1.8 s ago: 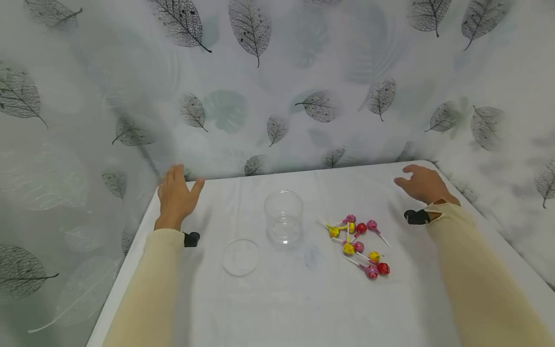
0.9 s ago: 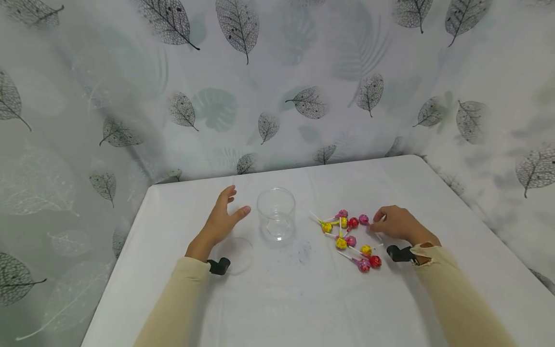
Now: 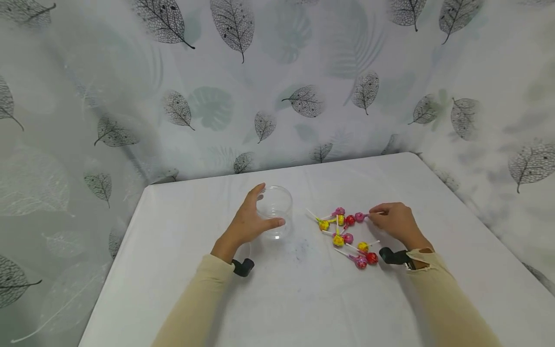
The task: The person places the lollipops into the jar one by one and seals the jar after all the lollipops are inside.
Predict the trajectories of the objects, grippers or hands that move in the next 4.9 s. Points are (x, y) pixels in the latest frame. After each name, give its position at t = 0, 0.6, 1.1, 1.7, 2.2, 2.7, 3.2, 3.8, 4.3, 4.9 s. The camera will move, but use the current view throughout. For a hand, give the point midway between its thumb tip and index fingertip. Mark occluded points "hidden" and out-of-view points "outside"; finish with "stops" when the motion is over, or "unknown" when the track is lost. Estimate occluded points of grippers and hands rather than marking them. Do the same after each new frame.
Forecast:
pink lollipop: (360, 217) (363, 203) (356, 193) (344, 187) (333, 184) (321, 185) (308, 186) (292, 198) (290, 205) (287, 229)
right hand: (372, 216) (376, 199) (370, 189) (359, 182) (347, 179) (334, 180) (321, 180) (304, 191) (299, 195) (296, 200)

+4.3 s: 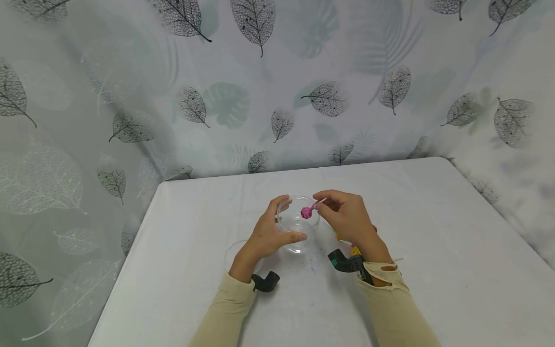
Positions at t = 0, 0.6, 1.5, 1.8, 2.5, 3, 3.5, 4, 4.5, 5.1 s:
pink lollipop: (307, 212) (304, 238) hidden hidden hidden hidden (295, 240) stops
yellow lollipop: (358, 253) (358, 253) (358, 253) (358, 253) (358, 251) (355, 236) (358, 215) (355, 205) (349, 200) (346, 197)
right hand: (318, 202) (314, 207) (352, 201) (355, 219) (356, 232) (365, 220) (373, 202) (374, 192) (368, 188) (366, 186)

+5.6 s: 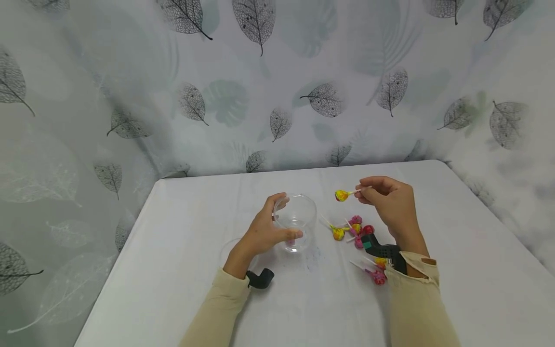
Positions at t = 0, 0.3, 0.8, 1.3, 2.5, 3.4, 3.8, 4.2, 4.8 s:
yellow lollipop: (342, 195) (337, 196) (330, 195) (325, 196) (294, 212) (292, 228) (299, 226) stops
right hand: (363, 184) (358, 184) (353, 184) (345, 183) (306, 198) (296, 211) (325, 195) (345, 213) (332, 223)

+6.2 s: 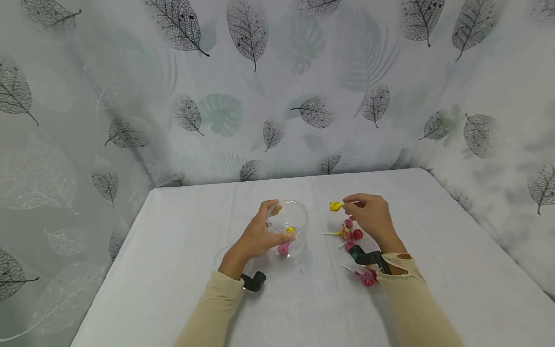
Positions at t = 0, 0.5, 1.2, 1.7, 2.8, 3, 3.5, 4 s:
yellow lollipop: (336, 206) (335, 199) (326, 196) (319, 197) (301, 205) (300, 206) (294, 211) (290, 217)
right hand: (347, 202) (349, 195) (341, 193) (333, 194) (315, 202) (314, 204) (308, 209) (302, 214)

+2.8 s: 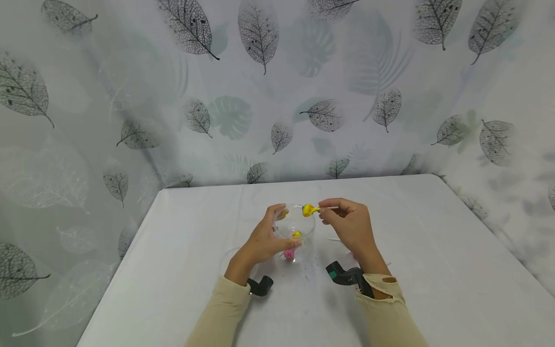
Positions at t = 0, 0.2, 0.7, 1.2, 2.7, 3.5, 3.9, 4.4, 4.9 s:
yellow lollipop: (309, 210) (308, 211) (301, 216) (297, 222) (296, 239) (306, 240) stops
right hand: (323, 207) (322, 209) (315, 214) (310, 218) (301, 226) (302, 225) (346, 211) (350, 232) (359, 225)

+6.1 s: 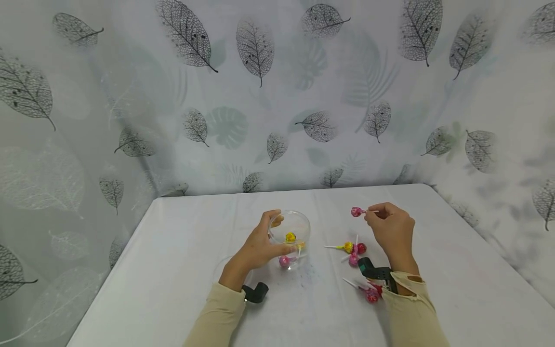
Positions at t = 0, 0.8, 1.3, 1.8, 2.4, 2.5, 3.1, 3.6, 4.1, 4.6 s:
pink lollipop: (356, 211) (352, 209) (348, 207) (342, 205) (337, 205) (336, 206) (331, 208) (317, 213) (315, 216) (305, 223)
right hand: (372, 210) (366, 207) (363, 205) (358, 204) (354, 205) (353, 205) (346, 208) (333, 213) (329, 217) (319, 223)

